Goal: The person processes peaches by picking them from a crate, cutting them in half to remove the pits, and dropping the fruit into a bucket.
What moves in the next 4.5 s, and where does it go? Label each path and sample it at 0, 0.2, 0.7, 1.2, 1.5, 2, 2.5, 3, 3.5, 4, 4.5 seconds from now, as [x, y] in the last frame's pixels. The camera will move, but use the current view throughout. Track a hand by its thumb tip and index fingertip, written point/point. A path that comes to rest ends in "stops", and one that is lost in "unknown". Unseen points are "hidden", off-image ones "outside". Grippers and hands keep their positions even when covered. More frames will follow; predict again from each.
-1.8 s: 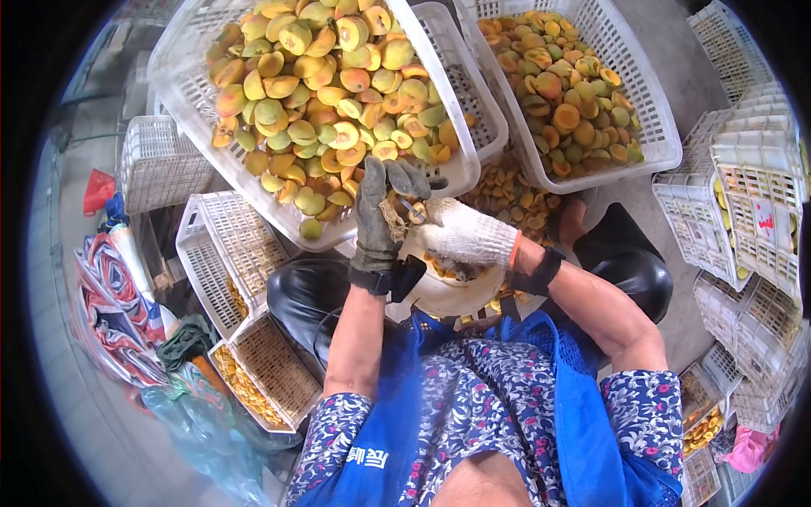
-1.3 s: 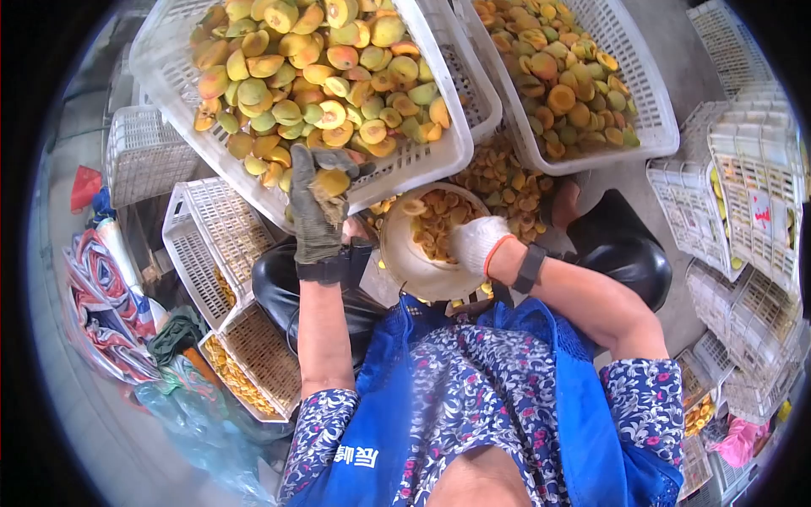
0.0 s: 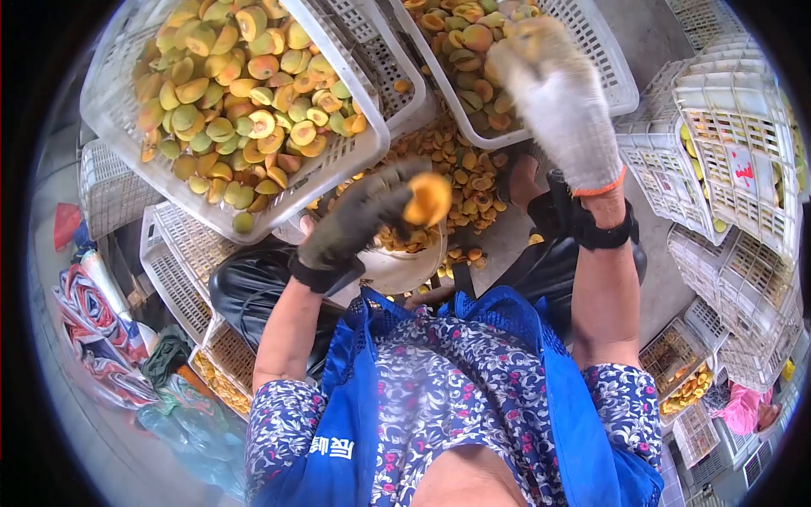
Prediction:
wooden-handled pitting knife: [527, 41] [606, 15] [594, 35] [588, 38] [584, 41] [601, 60] [561, 33] outside [364, 36] [279, 146] [290, 154]
peach half: [427, 199] [522, 40] hidden hidden hidden hidden hidden hidden hidden hidden hidden
left hand: [413, 205]/[424, 195] [447, 182]/[451, 165] [455, 172]/[452, 166] [436, 178]/[444, 168] [448, 157]/[449, 145] [460, 183]/[456, 173] [494, 189]/[499, 176] [242, 63]/[229, 37] [228, 113]/[198, 100] [199, 177]/[230, 125] [254, 192]/[239, 131]
right hand: [499, 61]/[504, 49] [549, 18]/[549, 18] [550, 38]/[572, 27] [546, 50]/[566, 36] [541, 52]/[567, 35] [555, 62]/[569, 41] [519, 50]/[537, 36] outside [346, 75]/[348, 47] [294, 182]/[281, 162] [302, 184]/[283, 159]

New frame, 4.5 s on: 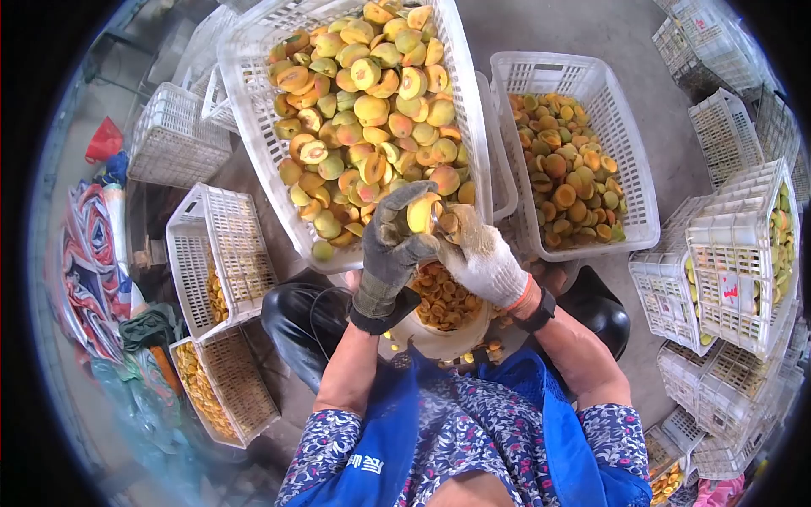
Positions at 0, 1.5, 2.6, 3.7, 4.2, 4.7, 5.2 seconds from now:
wooden-handled pitting knife: [445, 221] [441, 252] hidden [470, 206] [440, 239] [439, 319] [457, 263]
peach half: [422, 212] [445, 239] hidden hidden hidden hidden hidden
peach half: hidden hidden hidden [463, 192] [445, 218] [372, 225] hidden
left hand: [438, 240]/[419, 183] [433, 204]/[451, 228] [383, 164]/[374, 143] [449, 197]/[446, 175] [425, 182]/[453, 204] [354, 201]/[367, 189] [452, 183]/[442, 159]
right hand: [441, 246]/[441, 222] [440, 273]/[439, 263] [455, 275]/[453, 264] [466, 239]/[467, 233] [438, 257]/[441, 248] [454, 327]/[452, 325] [472, 284]/[466, 277]

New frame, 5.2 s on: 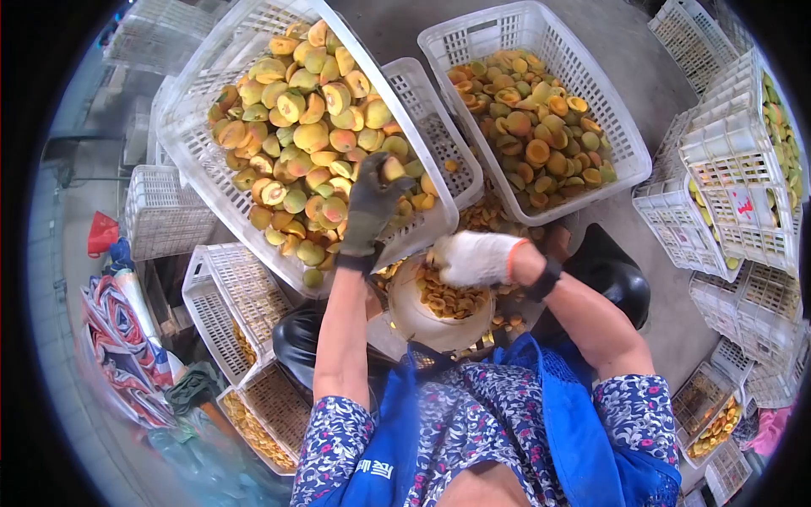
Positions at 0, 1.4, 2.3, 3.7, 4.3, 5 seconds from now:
wooden-handled pitting knife: [432, 257] [412, 223] hidden [414, 215] [418, 238] [428, 246]
peach half: [393, 169] [399, 212] [359, 174] hidden hidden hidden
peach half: hidden hidden hidden [400, 204] [413, 219] [323, 243]
left hand: [403, 180]/[388, 159] [363, 192]/[402, 187] [327, 186]/[348, 166] [386, 204]/[398, 182] [422, 233]/[418, 192] [297, 220]/[322, 212]
right hand: [453, 274]/[445, 268] [421, 242]/[420, 232] [448, 296]/[448, 292] [423, 250]/[417, 235] [423, 258]/[426, 253] [459, 296]/[461, 294]

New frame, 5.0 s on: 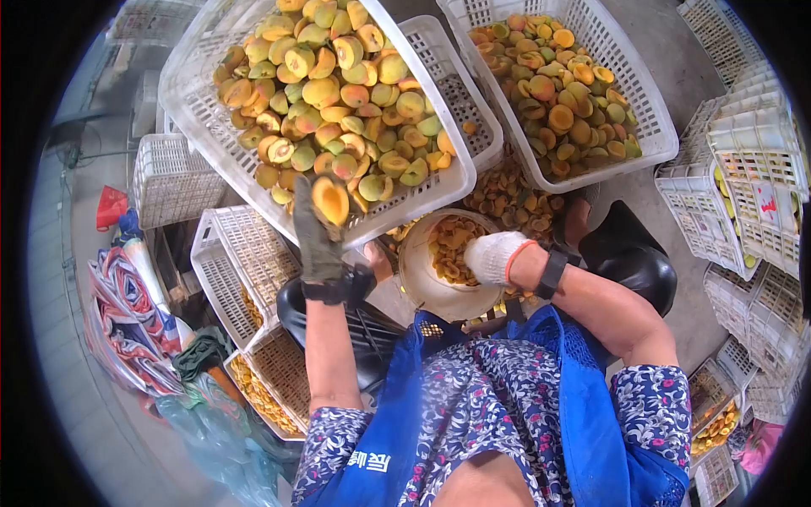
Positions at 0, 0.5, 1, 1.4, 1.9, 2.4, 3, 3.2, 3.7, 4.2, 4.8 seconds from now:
wooden-handled pitting knife: [443, 207] [449, 213] [439, 163] [434, 178] [438, 200] [432, 218] [425, 261] [426, 248] [428, 213] [430, 173] [439, 167]
peach half: hidden [411, 165] [407, 172] [411, 171] [426, 191] [423, 204] [423, 248] [378, 214] hidden hidden hidden
peach half: hidden hidden hidden hidden hidden hidden hidden hidden [406, 173] [388, 156] [421, 153]
left hand: [301, 176]/[330, 168] [412, 162]/[402, 146] [371, 163]/[406, 145] [412, 172]/[411, 152] [435, 207]/[411, 167] [402, 175]/[429, 184] [421, 225]/[434, 239] [360, 186]/[387, 192] [407, 177]/[402, 157] [383, 159]/[383, 139] [422, 164]/[406, 151]
right hand: [473, 262]/[475, 260] [461, 229]/[459, 219] [433, 188]/[433, 183] [443, 203]/[444, 192] [444, 219]/[448, 214] [437, 237]/[436, 223] [431, 284]/[442, 287] [460, 275]/[466, 268] [462, 269]/[461, 262] [431, 203]/[435, 183] [448, 199]/[449, 191]

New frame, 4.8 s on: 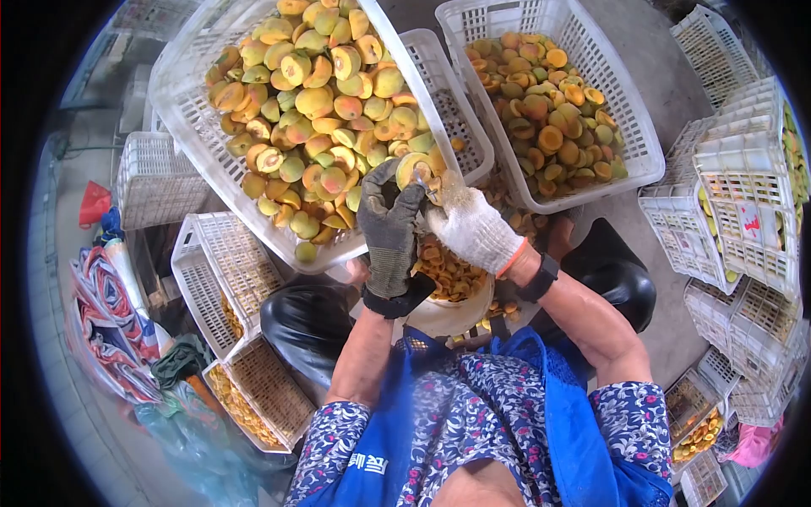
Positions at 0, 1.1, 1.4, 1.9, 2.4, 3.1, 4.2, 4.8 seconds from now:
wooden-handled pitting knife: [432, 186] [432, 217] [416, 228] [410, 217] [428, 215] [425, 226] [425, 286] [435, 231]
peach half: [416, 172] [397, 213] [374, 236] [369, 218] [404, 198] [419, 209] [341, 228] hidden
left hand: [417, 184]/[401, 169] [345, 205]/[383, 155] [342, 228]/[388, 205] [334, 223]/[361, 185] [384, 212]/[396, 172] [394, 189]/[427, 189] [306, 213]/[329, 206] [412, 143]/[410, 132]
right hand: [440, 220]/[441, 212] [431, 234]/[425, 199] [430, 229]/[421, 207] [411, 254]/[409, 224] [427, 237]/[424, 229] [427, 252]/[433, 260] [433, 288]/[430, 280] [451, 252]/[452, 241]

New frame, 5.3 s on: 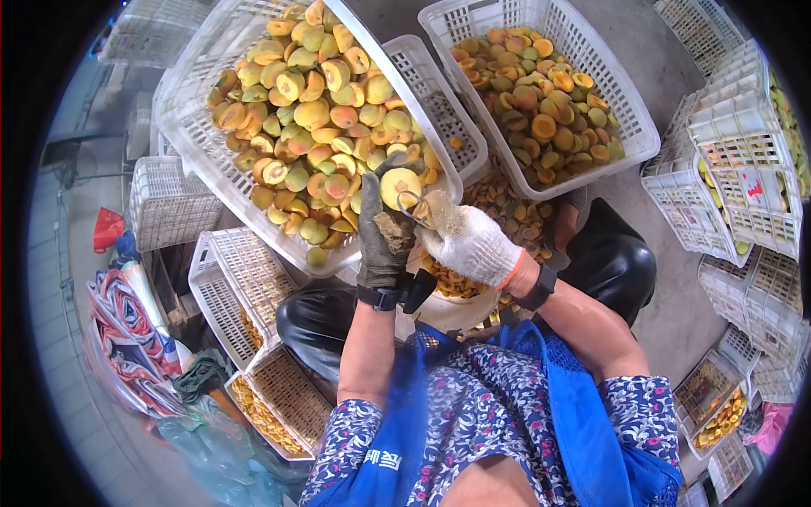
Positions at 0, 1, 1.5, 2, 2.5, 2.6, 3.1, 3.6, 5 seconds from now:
wooden-handled pitting knife: [418, 209] [433, 217] [428, 204] [432, 198] [438, 203] [438, 199] [432, 193] [436, 205] [427, 271]
peach half: [400, 189] [419, 207] [416, 196] [413, 186] [426, 192] [422, 188] [408, 184] [428, 188] [346, 224]
left hand: [391, 183]/[399, 160] [397, 187]/[427, 184] [403, 179]/[425, 177] [412, 184]/[410, 165] [407, 187]/[417, 165] [401, 182]/[419, 160] [393, 186]/[396, 159] [419, 194]/[420, 168] [329, 212]/[345, 200]
right hand: [426, 237]/[427, 224] [435, 234]/[432, 227] [432, 223]/[437, 220] [431, 217]/[435, 209] [434, 221]/[432, 234] [439, 225]/[441, 231] [440, 224]/[440, 214] [438, 228]/[441, 224] [439, 282]/[441, 270]

